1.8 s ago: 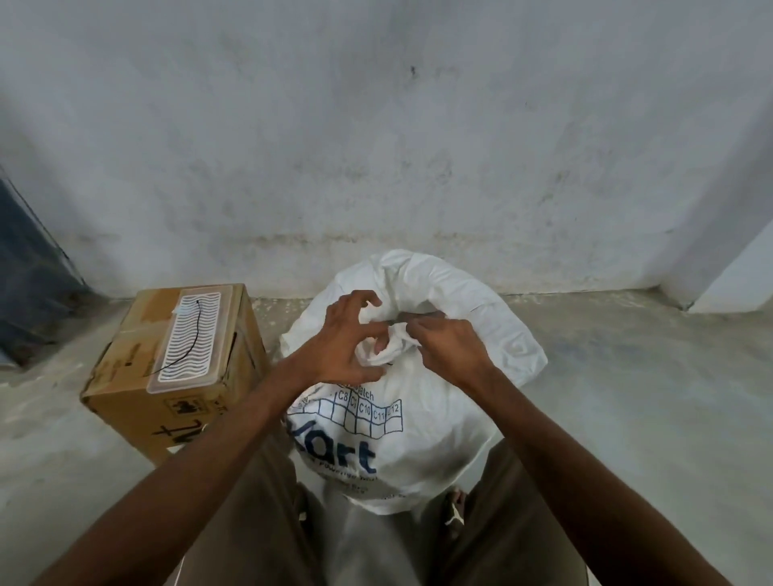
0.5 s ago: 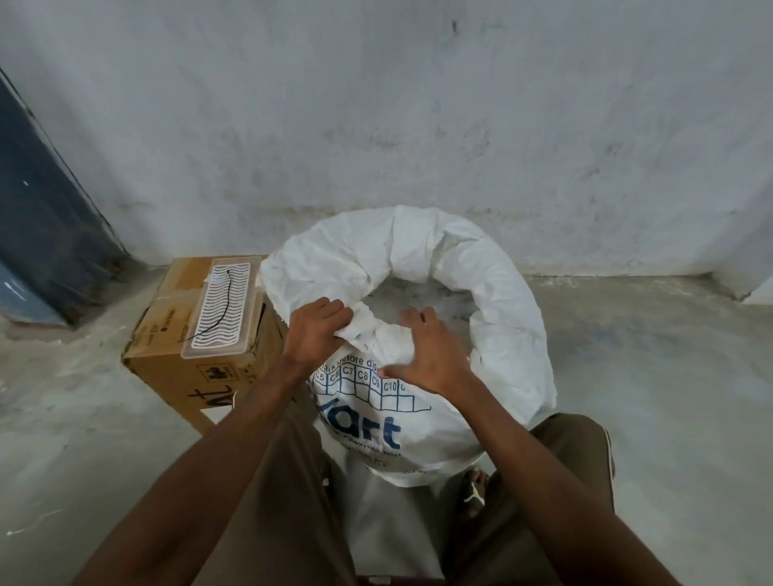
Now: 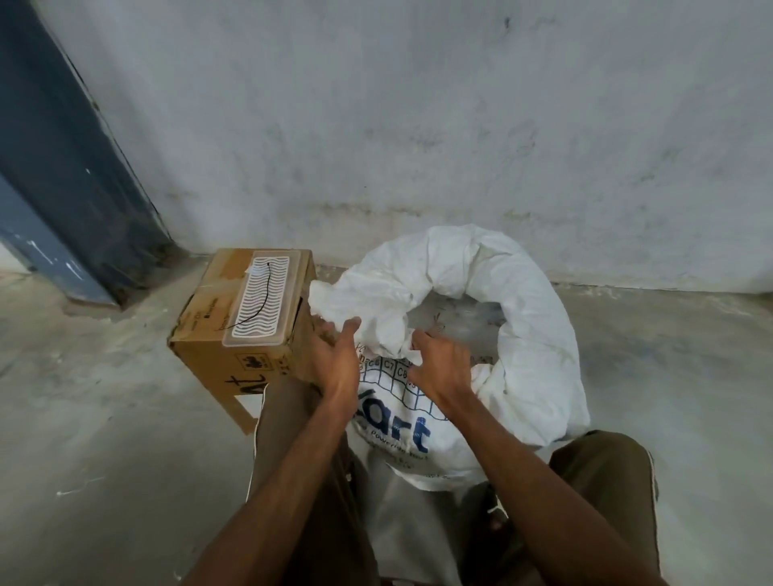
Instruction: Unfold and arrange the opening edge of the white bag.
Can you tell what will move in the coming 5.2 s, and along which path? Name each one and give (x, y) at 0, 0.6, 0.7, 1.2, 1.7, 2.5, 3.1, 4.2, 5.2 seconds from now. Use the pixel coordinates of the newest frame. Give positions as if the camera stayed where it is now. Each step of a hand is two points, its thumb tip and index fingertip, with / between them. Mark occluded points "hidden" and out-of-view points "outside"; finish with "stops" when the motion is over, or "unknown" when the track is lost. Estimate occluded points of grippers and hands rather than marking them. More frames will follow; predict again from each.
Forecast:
left hand: (362, 319)/(345, 323) (349, 322)/(367, 311) (340, 319)/(361, 311) (337, 334)/(355, 334) (350, 327)/(347, 332) (350, 350)/(349, 344) (345, 288)/(354, 309) (353, 318)/(321, 301) (367, 352)/(353, 349)
right hand: (423, 373)/(422, 359) (407, 380)/(425, 361) (401, 396)/(424, 357) (387, 391)/(397, 353) (402, 392)/(395, 363) (415, 401)/(398, 378) (407, 389)/(402, 365) (367, 309)/(360, 289) (372, 301)/(364, 282)

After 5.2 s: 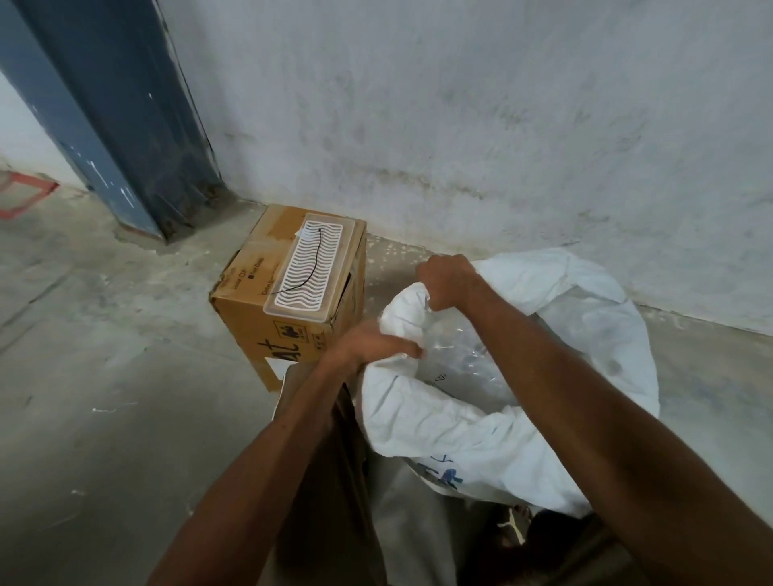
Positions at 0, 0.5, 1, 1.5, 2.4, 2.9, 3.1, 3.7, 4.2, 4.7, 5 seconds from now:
white woven sack with blue print: (507, 381) (503, 375) (500, 377) (499, 382) (490, 385) (484, 388) (484, 380) (493, 390) (493, 393) (484, 385) (484, 382)
left hand: (415, 354)/(400, 347) (386, 344)/(406, 356) (397, 357)/(382, 346) (436, 343)/(410, 302) (465, 311)/(476, 260) (462, 303)/(461, 296) (480, 309)/(494, 263) (517, 305)/(510, 287) (559, 328)/(570, 302) (540, 340)/(563, 298) (565, 336)/(572, 324)
right hand: (429, 297)/(423, 273) (420, 324)/(390, 292) (412, 326)/(404, 313) (454, 306)/(452, 288) (511, 306)/(507, 295) (521, 333)/(522, 297) (529, 311)/(534, 303) (548, 334)/(565, 318) (556, 334)/(559, 319) (569, 359)/(573, 351) (571, 354)/(577, 339)

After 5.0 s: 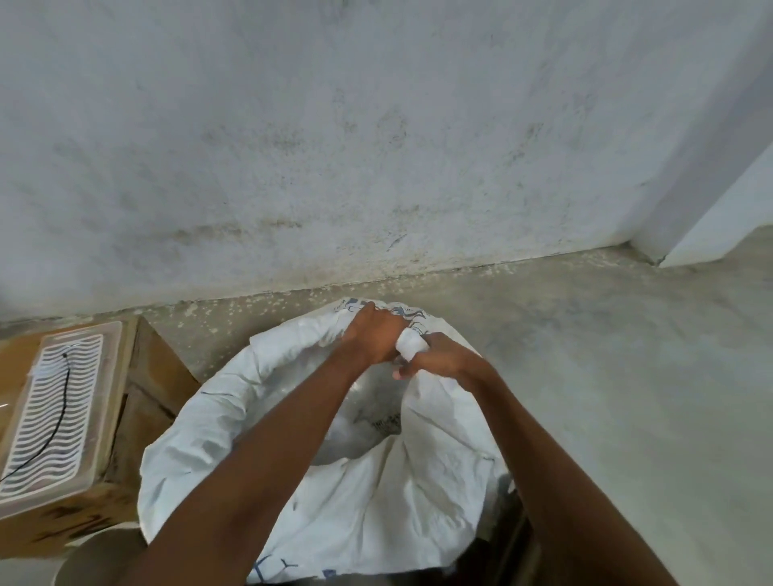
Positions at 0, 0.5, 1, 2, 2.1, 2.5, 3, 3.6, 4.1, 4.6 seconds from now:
white woven sack with blue print: (332, 445) (334, 452) (337, 444) (328, 471) (321, 478) (326, 509) (323, 522) (334, 515) (330, 498) (338, 494)
left hand: (396, 352)/(397, 337) (419, 378)/(424, 351) (409, 379)/(435, 352) (422, 472)/(409, 422) (408, 463)/(401, 427) (427, 480)/(418, 450) (362, 503)/(378, 501) (386, 547)/(385, 509) (375, 497)/(386, 490) (342, 514)/(352, 489)
right hand: (397, 377)/(406, 352) (415, 391)/(418, 373) (436, 407)/(439, 402) (453, 365)/(419, 354) (451, 367)/(421, 366) (429, 436)/(425, 429) (455, 433)/(430, 434) (447, 471)/(428, 460) (418, 558)/(408, 489) (400, 547)/(398, 476)

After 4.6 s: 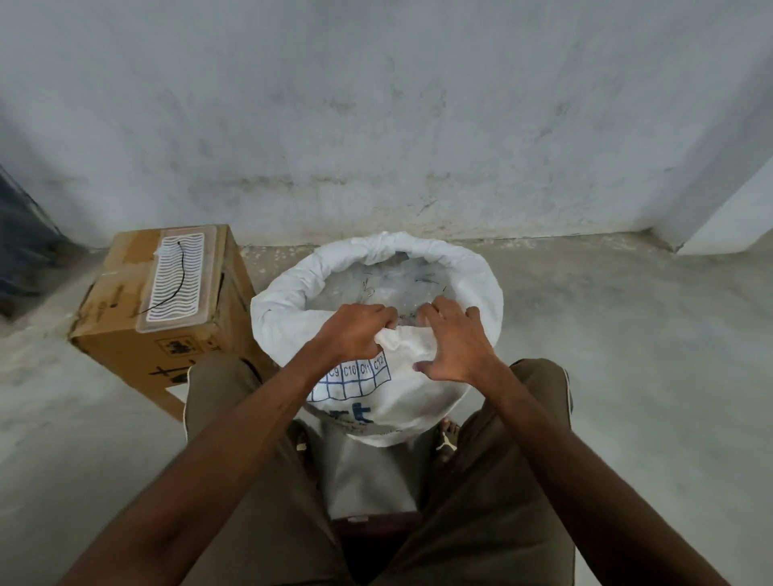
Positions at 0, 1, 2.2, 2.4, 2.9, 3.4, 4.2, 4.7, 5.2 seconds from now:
white woven sack with blue print: (378, 332) (383, 332) (385, 335) (382, 330) (382, 323) (380, 324) (380, 323) (382, 320) (377, 315)
left hand: (380, 347)/(388, 329) (374, 382)/(376, 352) (354, 378)/(356, 359) (337, 372)/(347, 359) (348, 360)/(317, 323) (295, 348)/(312, 340) (285, 323)/(293, 327) (303, 318)/(263, 312) (273, 318)/(290, 309)
right hand: (419, 370)/(421, 326) (407, 365)/(402, 356) (404, 383)/(393, 371) (376, 396)/(379, 354) (375, 383)/(374, 369) (341, 387)/(356, 364) (327, 391)/(338, 366) (323, 388)/(322, 371) (298, 374)/(317, 352)

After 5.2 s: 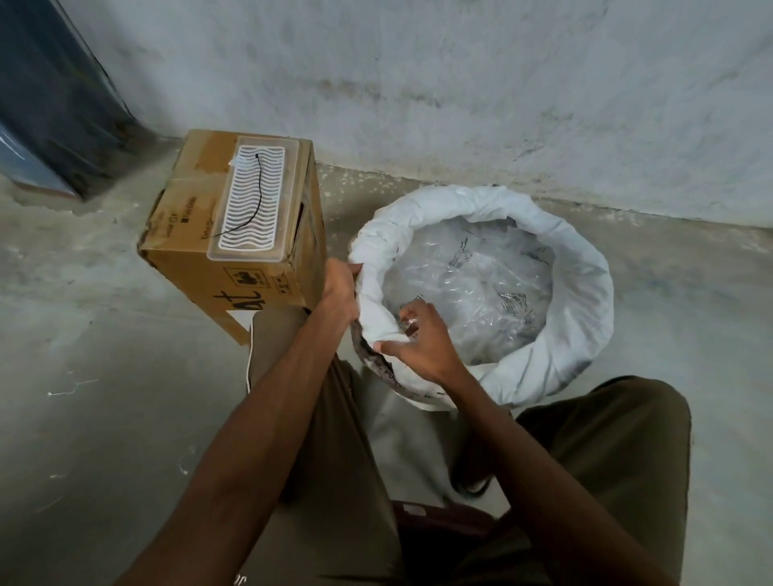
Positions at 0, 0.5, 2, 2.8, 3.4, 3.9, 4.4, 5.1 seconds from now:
white woven sack with blue print: (479, 296) (481, 294) (469, 298) (470, 304) (469, 305) (465, 301) stops
left hand: (354, 270)/(375, 264) (394, 264)/(359, 243) (385, 247)/(380, 241) (434, 237)/(435, 195) (473, 231)/(478, 188) (497, 236)/(496, 218) (544, 235)/(540, 229) (561, 246)/(563, 235)
right hand: (377, 345)/(400, 323) (382, 342)/(381, 329) (437, 237)/(427, 204) (490, 235)/(496, 213) (518, 241)/(529, 223) (538, 250)/(570, 215) (558, 247)/(564, 236) (564, 270)/(591, 270)

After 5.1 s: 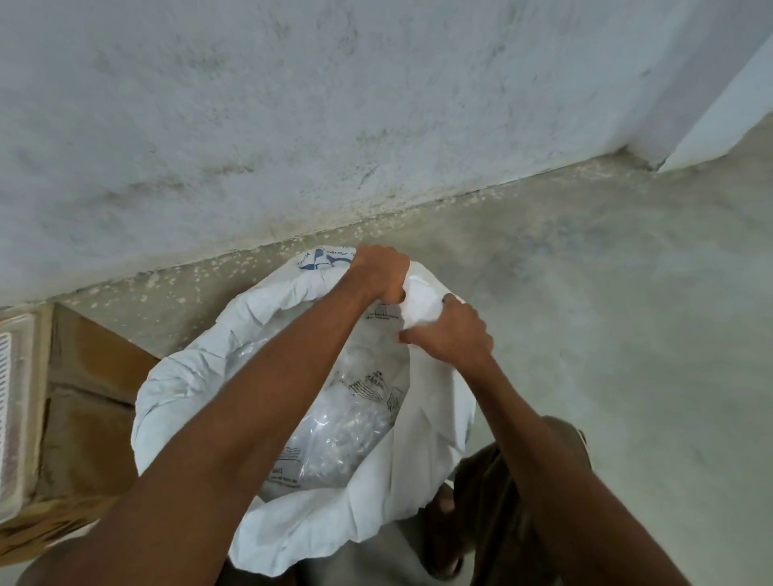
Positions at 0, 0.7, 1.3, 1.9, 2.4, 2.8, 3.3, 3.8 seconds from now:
white woven sack with blue print: (314, 405) (313, 398) (315, 398) (307, 421) (307, 456) (301, 465) (311, 460) (309, 442)
left hand: (394, 295)/(393, 280) (409, 323)/(425, 313) (427, 340)/(441, 328) (412, 459)/(399, 424) (386, 518)/(368, 467) (348, 525)/(363, 510) (327, 542)/(323, 522) (302, 576)/(310, 498)
right hand: (395, 334)/(432, 310) (428, 369)/(442, 362) (423, 391)/(440, 385) (426, 385)/(452, 398) (446, 430)/(436, 424) (413, 523)/(376, 461) (415, 538)/(392, 487) (391, 517)/(369, 487)

